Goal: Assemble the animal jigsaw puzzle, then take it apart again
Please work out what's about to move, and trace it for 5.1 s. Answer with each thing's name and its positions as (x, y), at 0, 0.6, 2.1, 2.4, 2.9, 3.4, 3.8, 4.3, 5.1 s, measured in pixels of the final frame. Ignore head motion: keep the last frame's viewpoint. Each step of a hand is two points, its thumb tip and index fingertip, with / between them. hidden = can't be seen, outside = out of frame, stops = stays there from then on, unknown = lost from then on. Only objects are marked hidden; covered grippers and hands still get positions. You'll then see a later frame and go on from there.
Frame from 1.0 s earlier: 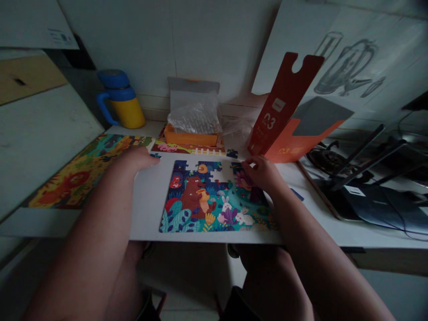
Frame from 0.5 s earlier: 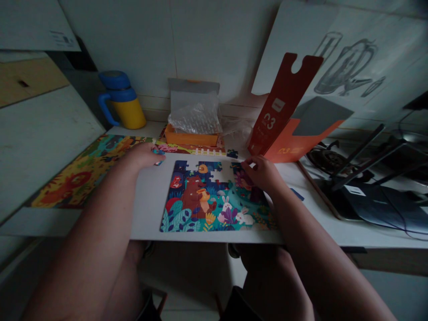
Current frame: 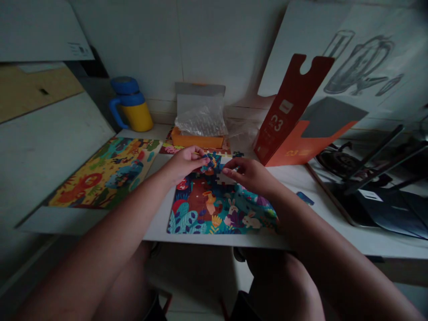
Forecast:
dark blue puzzle piece: (209, 162) (230, 161) (227, 168) (227, 168) (227, 168) (227, 168) (227, 168) hidden hidden
dark blue puzzle piece: (177, 164) (194, 162) (194, 165) (193, 164) (193, 163) (192, 155) (192, 156) (219, 169) (235, 171)
left hand: (212, 162)/(203, 156) (205, 167)/(202, 162) (205, 171)/(204, 166) (205, 169)/(203, 165) (204, 167)/(202, 164) (202, 161)/(199, 155) (201, 162)/(199, 155) (216, 173)/(212, 166) (207, 170)/(205, 171)
right hand: (223, 170)/(227, 173) (234, 157)/(233, 162) (237, 159)/(235, 161) (239, 165)/(238, 164) (237, 173)/(235, 167) (235, 172)/(234, 168) (235, 172)/(234, 168) (218, 175)/(217, 172) (236, 174)/(227, 172)

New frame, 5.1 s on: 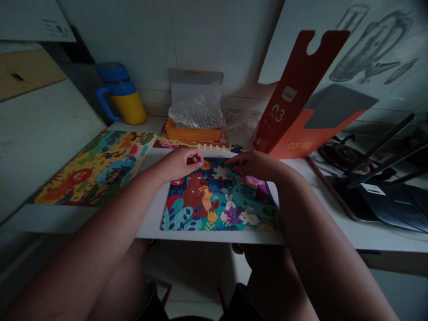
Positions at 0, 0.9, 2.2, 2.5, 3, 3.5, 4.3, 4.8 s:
navy leaf-patterned puzzle piece: (236, 149) (236, 149) (237, 150) (238, 148) (225, 155) (208, 155) (196, 158) (195, 157)
blue corner puzzle piece: (307, 193) (307, 193) (307, 193) (307, 193) (307, 193) (307, 193) (307, 193) (297, 181)
left hand: (203, 165)/(201, 165) (204, 166)/(201, 167) (203, 166)/(201, 167) (204, 166)/(201, 167) (207, 165)/(204, 165) (205, 155)/(201, 156) (194, 156)/(196, 156) (192, 156)/(193, 155)
right hand: (234, 168)/(225, 166) (242, 152)/(239, 152) (236, 154)/(242, 150) (236, 153)/(242, 150) (229, 155)/(230, 144) (222, 159)/(229, 163) (277, 160)/(284, 168) unknown

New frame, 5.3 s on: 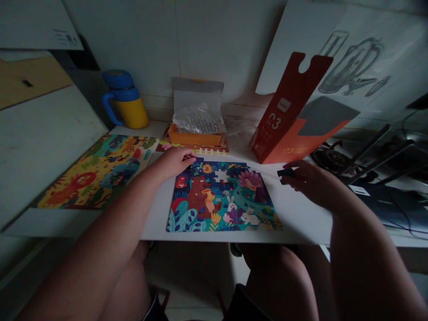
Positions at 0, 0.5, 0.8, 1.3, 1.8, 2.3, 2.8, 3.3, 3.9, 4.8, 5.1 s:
blue corner puzzle piece: (286, 173) (256, 162) (257, 164) (256, 164) (256, 164) (257, 162) (253, 165) stops
left hand: (195, 160)/(197, 159) (195, 161)/(196, 160) (195, 162)/(196, 159) (194, 162)/(196, 161) (195, 165)/(196, 162) (192, 163)/(193, 162) (178, 152)/(179, 154) (181, 154)/(181, 156) (182, 155)/(182, 158) (209, 213)/(209, 188) (217, 199)/(219, 181)
right hand: (283, 179)/(285, 173) (253, 162)/(253, 160) (256, 164)/(255, 163) (255, 166)/(254, 165) (255, 165)/(254, 164) (257, 164)/(253, 161) (255, 167)/(247, 166) (255, 167)/(247, 166) (216, 212)/(221, 188) (221, 212)/(219, 191) (224, 210)/(218, 192)

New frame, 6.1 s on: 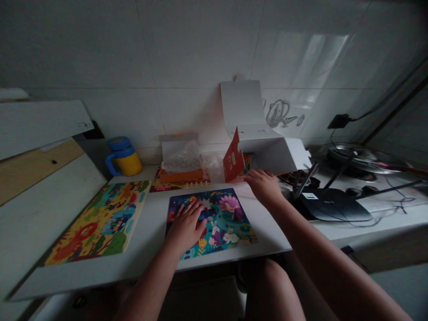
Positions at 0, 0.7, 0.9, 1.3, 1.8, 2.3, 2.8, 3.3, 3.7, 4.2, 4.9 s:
blue and teal puzzle piece: hidden hidden hidden hidden hidden hidden hidden hidden hidden (114, 229) (119, 222)
orange cardboard box: (261, 160) (260, 160) (251, 164) (249, 161) (254, 161) stops
clear plastic bag: (213, 165) (213, 165) (213, 165) (213, 165) (212, 167) (211, 151) (217, 172) stops
left hand: (204, 220)/(205, 207) (204, 220)/(205, 208) (204, 221)/(205, 208) (205, 222)/(205, 209) (204, 222)/(205, 209) (204, 222)/(205, 209) (191, 216)/(196, 206) (155, 275)/(162, 247) outside/(116, 303) (96, 318)/(107, 309) (126, 225)/(116, 223)
right hand: (247, 182)/(245, 183) (247, 180)/(245, 181) (250, 170)/(248, 170) (247, 161)/(246, 155) (222, 165)/(216, 161) (224, 150)/(219, 137) (253, 184)/(247, 181) (258, 259)/(249, 242) (248, 271)/(243, 246) stops

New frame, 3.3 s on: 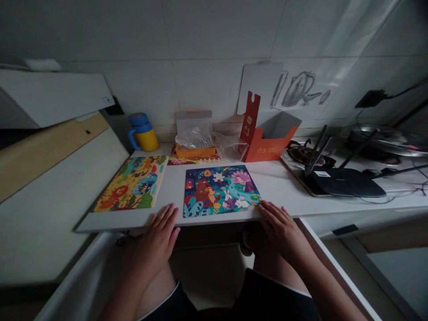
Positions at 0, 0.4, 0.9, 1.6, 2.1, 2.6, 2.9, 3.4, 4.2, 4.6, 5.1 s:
blue and teal puzzle piece: hidden hidden (142, 190) (144, 187) (205, 184) (212, 168) (214, 170) (213, 173) (214, 176) stops
left hand: (177, 226)/(181, 207) (147, 265)/(147, 244) (136, 249)/(142, 245) (149, 190)/(141, 187) (204, 193)/(212, 183) (212, 170)/(214, 165) (212, 173)/(214, 169) (207, 174)/(211, 174) (211, 177)/(211, 175) stops
right hand: (265, 221)/(257, 208) (255, 230)/(252, 211) (252, 230)/(252, 210) (252, 229)/(252, 209) (223, 197)/(219, 187) (214, 175)/(218, 177) (215, 176)/(217, 176) (217, 175)/(215, 171) (216, 178)/(219, 175) (218, 179)/(219, 176) (217, 179)/(216, 178)

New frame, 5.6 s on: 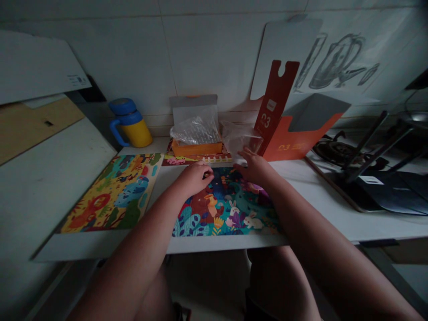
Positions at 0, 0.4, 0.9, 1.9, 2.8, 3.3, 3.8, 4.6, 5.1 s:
dark blue forest animal jigsaw puzzle: (224, 200) (224, 200) (224, 200) (223, 198) (223, 198) (223, 198) (223, 197) (224, 191) (224, 191)
left hand: (212, 176)/(212, 175) (188, 169)/(195, 167) (177, 169)/(179, 168) (187, 164)/(185, 165) (190, 170)/(187, 169) (201, 176)/(195, 168) (203, 175)/(200, 170) (201, 172)/(199, 169) (200, 171)/(198, 168)
right hand: (235, 165)/(236, 154) (248, 156)/(247, 161) unknown

